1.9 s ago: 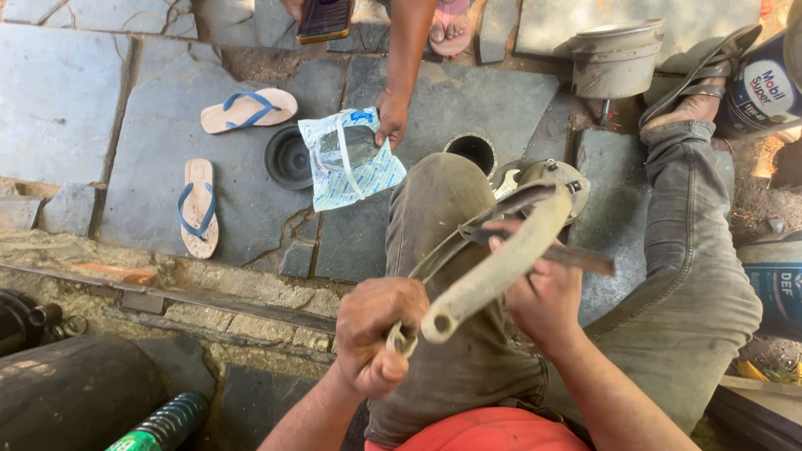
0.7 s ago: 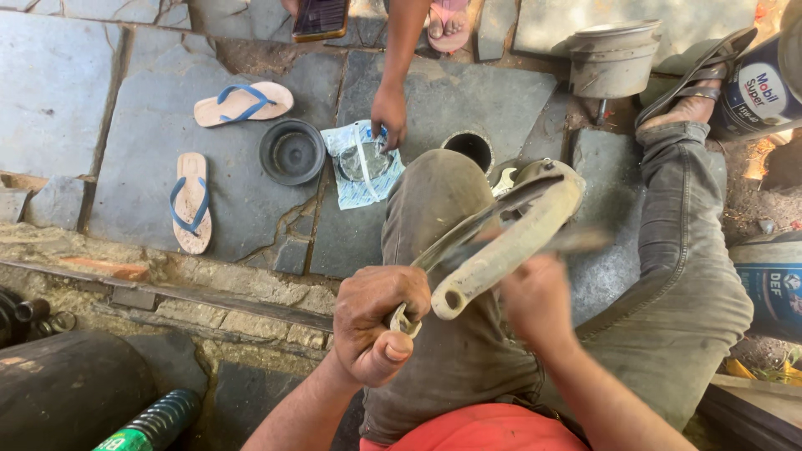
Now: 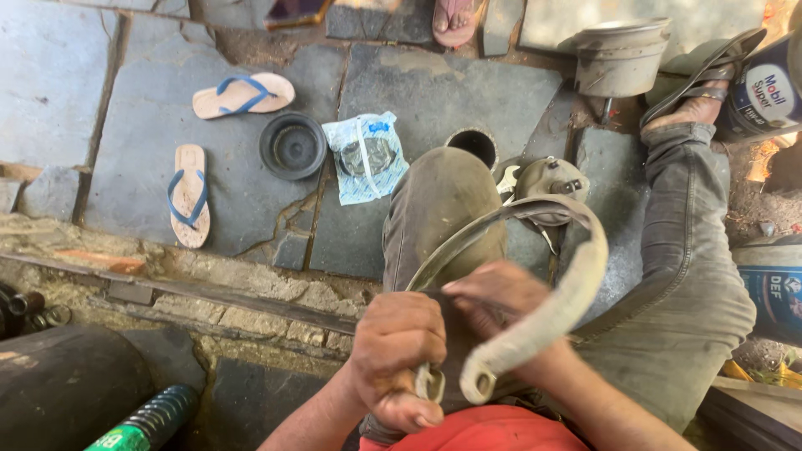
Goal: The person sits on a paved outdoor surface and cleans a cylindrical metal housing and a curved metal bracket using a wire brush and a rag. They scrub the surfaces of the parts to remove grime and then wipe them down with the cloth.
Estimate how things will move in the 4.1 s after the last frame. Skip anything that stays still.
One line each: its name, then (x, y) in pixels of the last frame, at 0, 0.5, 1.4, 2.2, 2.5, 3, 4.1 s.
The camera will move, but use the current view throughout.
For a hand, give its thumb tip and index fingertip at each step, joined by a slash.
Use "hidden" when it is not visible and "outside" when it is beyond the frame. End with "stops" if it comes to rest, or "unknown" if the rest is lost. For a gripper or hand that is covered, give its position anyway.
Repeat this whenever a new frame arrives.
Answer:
curved metal ring clamp: (583, 269) (574, 222) (567, 236) (560, 241) (561, 237) (567, 242) (569, 243)
flat metal scraper blade: (495, 309) (517, 321) (520, 317) (530, 297) (519, 308) (514, 344) (510, 355)
left hand: (440, 427)/(429, 360) (509, 440)/(480, 402) (494, 433)/(480, 406) (518, 403)/(528, 381) (502, 421)/(497, 386) (508, 439)/(491, 390) (497, 422)/(490, 388)
right hand: (463, 293)/(461, 282) (477, 312)/(464, 299) (502, 304)/(470, 266) (509, 268)/(487, 240) (472, 287)/(456, 262) (476, 319)/(453, 286) (473, 318)/(449, 290)

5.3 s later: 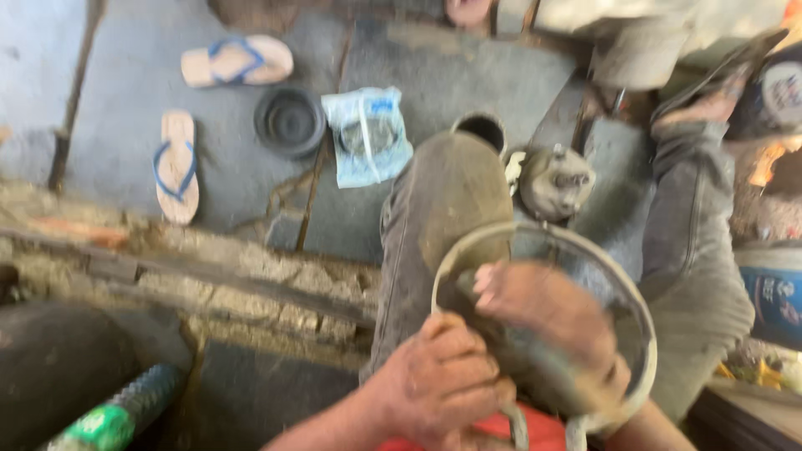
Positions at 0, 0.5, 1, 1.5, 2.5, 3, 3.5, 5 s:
curved metal ring clamp: (589, 247) (591, 244) (591, 245) (588, 246) (598, 249) (595, 242) (592, 227) (524, 180)
flat metal scraper blade: (539, 357) (530, 353) (530, 353) (530, 347) (536, 328) (487, 333) (568, 277) (550, 248)
left hand: (506, 436)/(505, 393) (505, 413)/(505, 389) (515, 429)/(505, 392) (496, 421)/(502, 392) (518, 446)/(508, 391) (530, 446)/(509, 382) (457, 265)/(435, 264) (474, 244)/(464, 230)
right hand: (499, 312)/(488, 290) (487, 317)/(470, 281) (497, 318)/(464, 287) (492, 321)/(472, 275) (497, 307)/(489, 279) (477, 298)/(471, 258) (535, 286)/(532, 275) (505, 231)/(499, 220)

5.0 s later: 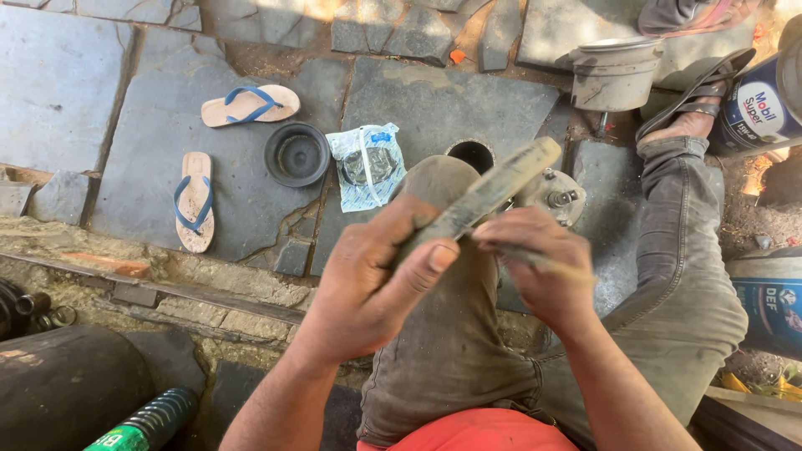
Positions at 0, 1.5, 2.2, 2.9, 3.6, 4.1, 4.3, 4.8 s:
curved metal ring clamp: (489, 194) (507, 200) (500, 198) (516, 215) (534, 211) (561, 258) (583, 288) (583, 256)
flat metal scraper blade: (533, 259) (495, 324) (504, 293) (542, 318) (487, 355) (487, 255) (504, 209) (507, 292)
left hand: (447, 250)/(443, 240) (460, 248)/(457, 244) (452, 237)/(450, 235) (480, 258)/(477, 252) (493, 263)/(487, 251) (501, 326)/(490, 312) (504, 380)/(494, 321) (537, 430)/(510, 405)
right hand: (492, 245)/(484, 235) (461, 272)/(451, 257) (456, 263)/(449, 250) (490, 274)/(486, 265) (488, 283)/(493, 264) (454, 261)/(451, 243) (473, 229)/(472, 229) (471, 263)/(466, 255)

